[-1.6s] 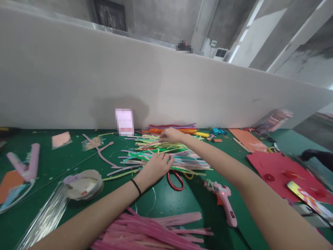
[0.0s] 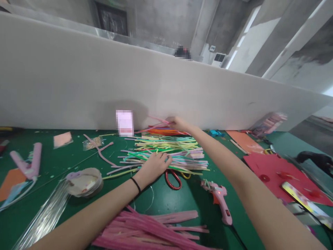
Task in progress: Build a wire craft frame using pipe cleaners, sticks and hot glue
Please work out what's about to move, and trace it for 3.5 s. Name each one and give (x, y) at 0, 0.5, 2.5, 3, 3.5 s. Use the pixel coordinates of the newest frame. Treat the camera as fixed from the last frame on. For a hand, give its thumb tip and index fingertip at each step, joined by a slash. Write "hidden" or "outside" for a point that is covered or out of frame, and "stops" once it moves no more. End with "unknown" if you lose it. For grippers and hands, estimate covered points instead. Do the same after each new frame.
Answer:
pair of pink pipe cleaners: (171, 123) (178, 102) hidden hidden hidden
bundle of lilac and mixed pastel pipe cleaners: (164, 159) (165, 159) outside hidden hidden
right hand: (169, 126)/(168, 127) (177, 106)/(175, 113) (165, 175)/(159, 175) unknown

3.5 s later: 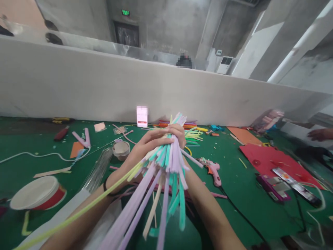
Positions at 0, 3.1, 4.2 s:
large bunch of pink pipe cleaners: (159, 190) (159, 190) (169, 166)
bundle of lilac and mixed pastel pipe cleaners: (165, 147) (147, 134) hidden
left hand: (162, 149)/(173, 143) (148, 144)/(148, 138) unknown

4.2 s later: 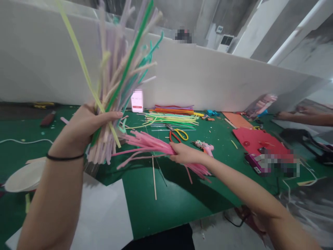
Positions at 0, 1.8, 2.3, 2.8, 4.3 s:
large bunch of pink pipe cleaners: (166, 149) (184, 117) stops
bundle of lilac and mixed pastel pipe cleaners: hidden (150, 137) (146, 140) (146, 139) (134, 135)
pair of cream pipe cleaners: hidden hidden hidden (173, 142) (285, 137)
right hand: (170, 157)/(170, 154) (163, 132)/(157, 129) (173, 138)/(175, 137) (170, 144)/(179, 132) (332, 135)/(325, 135)

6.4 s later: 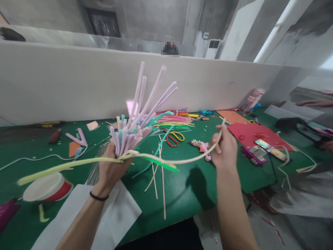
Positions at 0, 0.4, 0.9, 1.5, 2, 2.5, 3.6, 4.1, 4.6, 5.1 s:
bundle of lilac and mixed pastel pipe cleaners: (122, 144) (123, 146) (123, 147) (124, 147) (127, 147) (128, 148) (129, 149) (119, 144) (124, 144) (133, 151)
cream pipe cleaner: (185, 161) (193, 153) (199, 161) (153, 185) stops
pair of cream pipe cleaners: hidden hidden hidden hidden (155, 138) (149, 142) (186, 134) (236, 157) (159, 193) (159, 193)
left hand: (134, 152)/(122, 148) (132, 153)/(121, 148) (132, 154)/(123, 148) (134, 154)/(123, 154) (133, 155)/(124, 151) (136, 154)/(127, 148) (136, 155)/(127, 151) (131, 152)/(120, 143) (132, 154)/(124, 145) (139, 158)/(132, 149)
right hand: (230, 125)/(223, 128) (227, 130)/(223, 133) (209, 132)/(204, 135) (171, 155)/(170, 142) (163, 137)/(164, 131) (154, 138)/(153, 136) (191, 128)/(188, 129) (258, 121)/(249, 124) (187, 140)/(187, 133) (138, 172)/(149, 150)

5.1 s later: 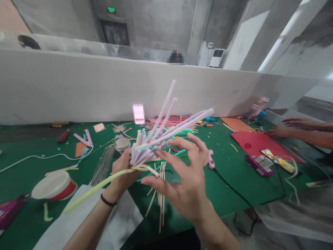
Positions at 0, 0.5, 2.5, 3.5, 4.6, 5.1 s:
bundle of lilac and mixed pastel pipe cleaners: (138, 154) (142, 155) hidden (141, 162) (122, 144) (114, 148)
pair of cream pipe cleaners: hidden hidden hidden (155, 166) hidden (173, 187)
right hand: (145, 174)/(157, 154) (161, 164)/(165, 163) (162, 163)/(156, 155) (163, 163)/(157, 164) unknown

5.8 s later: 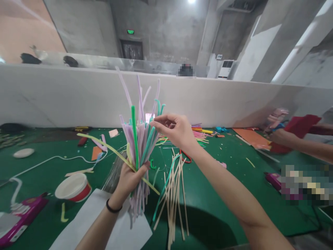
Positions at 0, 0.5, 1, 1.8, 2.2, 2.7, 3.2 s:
bundle of lilac and mixed pastel pipe cleaners: (137, 156) (137, 155) (135, 160) (140, 163) stops
cream pipe cleaner: (147, 141) (161, 127) (217, 154) (176, 197) stops
cream pipe cleaner: hidden hidden hidden hidden (151, 165) (165, 131) (158, 127)
left hand: (148, 163)/(146, 164) (146, 161)/(146, 162) (135, 156)/(146, 150) (146, 162)/(149, 162) (149, 162)/(151, 160) (150, 166)/(153, 165) (151, 167)/(153, 158)
right hand: (150, 124)/(151, 125) (178, 94)/(179, 101) (223, 106)/(223, 111) (147, 141)/(149, 140) (148, 141)/(154, 145) (175, 103)/(177, 114) (171, 109)/(171, 113)

